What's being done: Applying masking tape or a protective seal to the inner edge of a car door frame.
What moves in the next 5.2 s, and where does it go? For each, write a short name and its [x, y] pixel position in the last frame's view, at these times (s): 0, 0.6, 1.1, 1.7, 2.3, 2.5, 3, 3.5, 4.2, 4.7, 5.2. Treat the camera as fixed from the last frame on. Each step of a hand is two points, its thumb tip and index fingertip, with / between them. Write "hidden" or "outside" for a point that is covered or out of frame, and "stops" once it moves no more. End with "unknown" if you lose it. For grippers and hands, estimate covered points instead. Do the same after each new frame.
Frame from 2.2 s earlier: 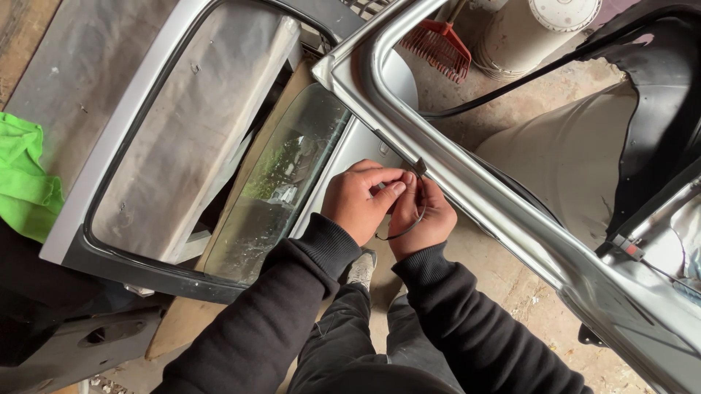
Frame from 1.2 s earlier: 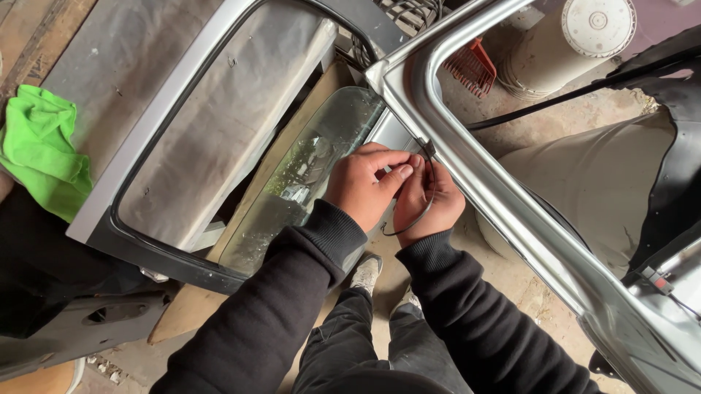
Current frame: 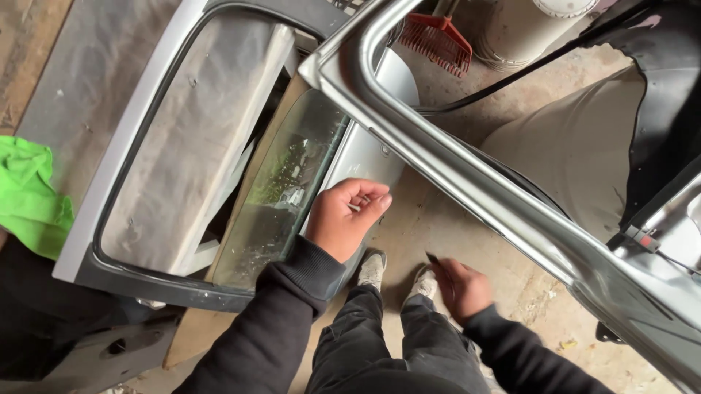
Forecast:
small dark blade: [433, 259] [509, 341] [500, 340] [499, 348] [495, 347] [496, 341] [488, 332] [509, 350] stops
short black strip: hidden hidden hidden [388, 150] [382, 164] [415, 203] [436, 206] [458, 210] [458, 210] [445, 200] [444, 197]
left hand: [388, 202]/[386, 193] [448, 212]/[453, 213] [373, 140]/[370, 122] [370, 148]/[368, 142] [378, 193]/[381, 188] [412, 248]/[418, 244] [530, 391]/[503, 393] [468, 246]/[478, 233] [442, 213]/[452, 211] [473, 226]/[477, 220] [468, 221]/[473, 215]
right hand: [437, 271]/[435, 265] [513, 343]/[514, 352] [504, 353]/[504, 347] [500, 360]/[502, 355] [497, 358]/[497, 352] [497, 351]/[497, 348] [491, 345]/[491, 339] [512, 364]/[512, 355] [506, 366]/[506, 358] stops

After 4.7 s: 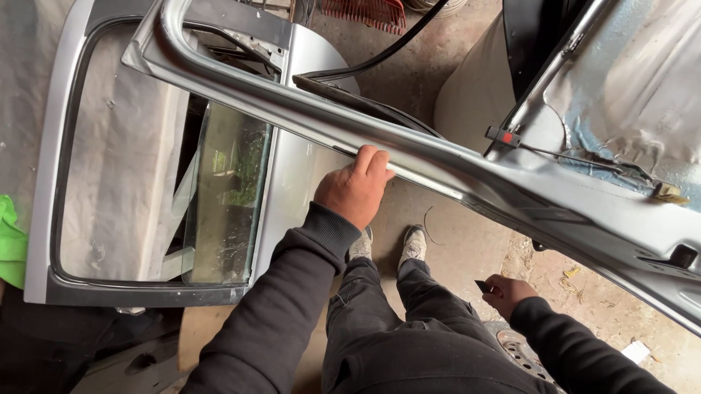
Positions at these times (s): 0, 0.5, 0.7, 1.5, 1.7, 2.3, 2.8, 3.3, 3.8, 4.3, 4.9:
small dark blade: [483, 287] [486, 290] [486, 293] [486, 299] [485, 299] [489, 293] [502, 288] [505, 279] [502, 284] [489, 305] [482, 309]
short black strip: [346, 151] [341, 149] [344, 152] hidden hidden hidden hidden hidden [365, 208] stops
left hand: [381, 169]/[378, 161] [372, 165]/[372, 158] [374, 165]/[383, 166] [244, 136]/[244, 151] [361, 209]/[336, 216] [384, 269]/[390, 260] [429, 253]/[425, 216] [408, 156]/[392, 171] [232, 76]/[242, 97] [393, 155]/[381, 172] [295, 149]/[241, 105]
right hand: [488, 298]/[488, 291] [490, 301]/[489, 295] [490, 303]/[489, 297] [489, 310]/[490, 305] [489, 311]/[489, 305] [492, 305]/[493, 298] [506, 302]/[507, 293] [508, 293]/[509, 285] [503, 297]/[505, 289] [489, 318]/[491, 311] [484, 321]/[486, 313]

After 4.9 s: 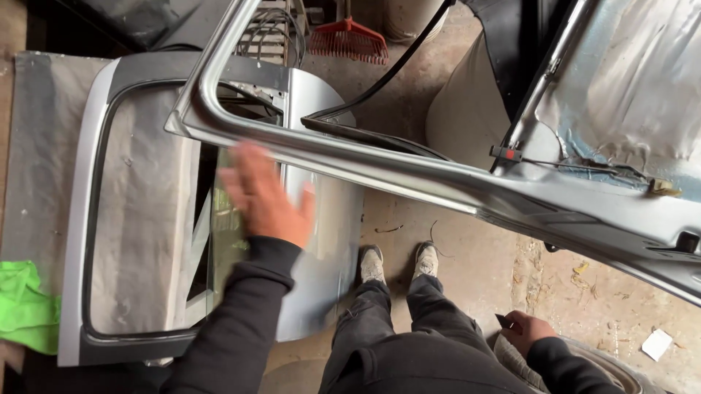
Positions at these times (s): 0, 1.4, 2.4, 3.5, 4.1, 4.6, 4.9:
small dark blade: [504, 322] [490, 314] [493, 311] [494, 314] [485, 302] [492, 305] [497, 304]
left hand: [312, 183]/[261, 148] [290, 187]/[269, 146] [291, 198]/[260, 154] [335, 207]/[325, 161] [367, 243]/[373, 238] [396, 229]/[374, 182] [387, 221]/[385, 184]
right hand: [507, 334]/[509, 325] [492, 328]/[493, 320] [495, 324]/[496, 316] [496, 326]/[497, 317] [488, 313]/[489, 307] [494, 317]/[495, 311] [499, 316]/[500, 309]

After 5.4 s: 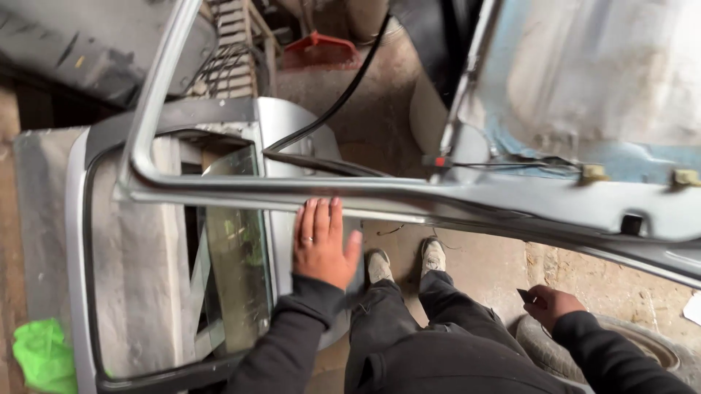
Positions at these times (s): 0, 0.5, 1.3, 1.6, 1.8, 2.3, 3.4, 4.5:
small dark blade: [526, 295] [540, 285] [542, 293] [544, 292] [543, 292] [543, 299] [523, 307] [544, 313]
left hand: [364, 231]/[342, 199] [401, 232]/[382, 204] [341, 225]/[280, 198] [423, 263]/[398, 246] [461, 310]/[442, 291] [438, 254]/[430, 206] [431, 216]/[425, 218] [389, 214]/[386, 182]
right hand: [527, 305]/[527, 296] [544, 300]/[544, 294] [545, 305]/[544, 298] [548, 303]/[547, 295] [548, 304]/[547, 295] [547, 311]/[546, 302] [521, 320]/[526, 314] [545, 327]/[549, 320]

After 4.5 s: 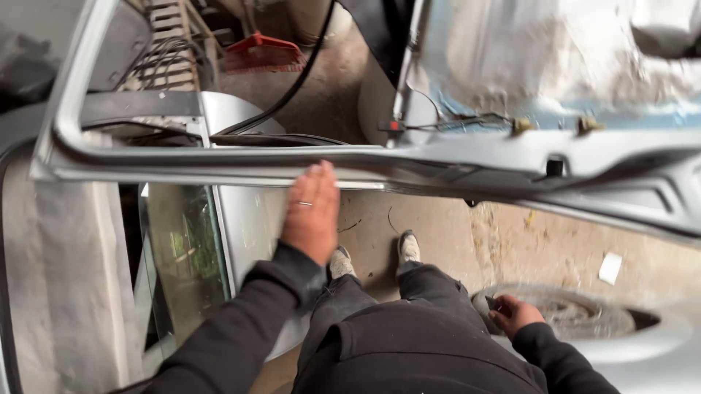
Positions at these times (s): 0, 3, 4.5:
left hand: [339, 206]/[334, 176] outside/[28, 171] [325, 289]/[345, 286]
right hand: [493, 316]/[497, 310] [484, 300]/[477, 299] [502, 304]/[501, 301]

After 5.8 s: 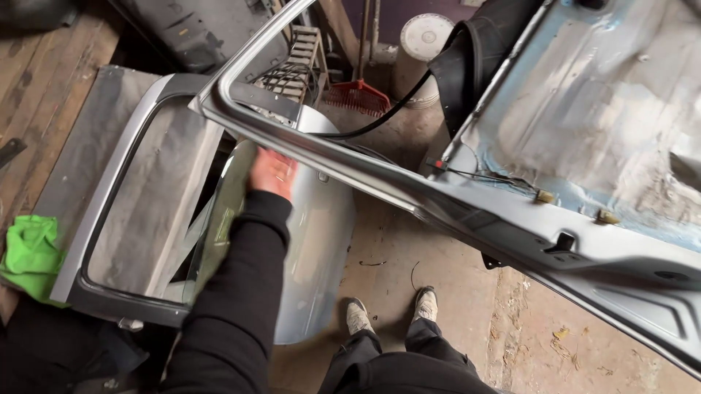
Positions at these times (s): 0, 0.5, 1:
left hand: [256, 141]/[274, 148] [360, 220]/[362, 218] [247, 214]/[249, 220]

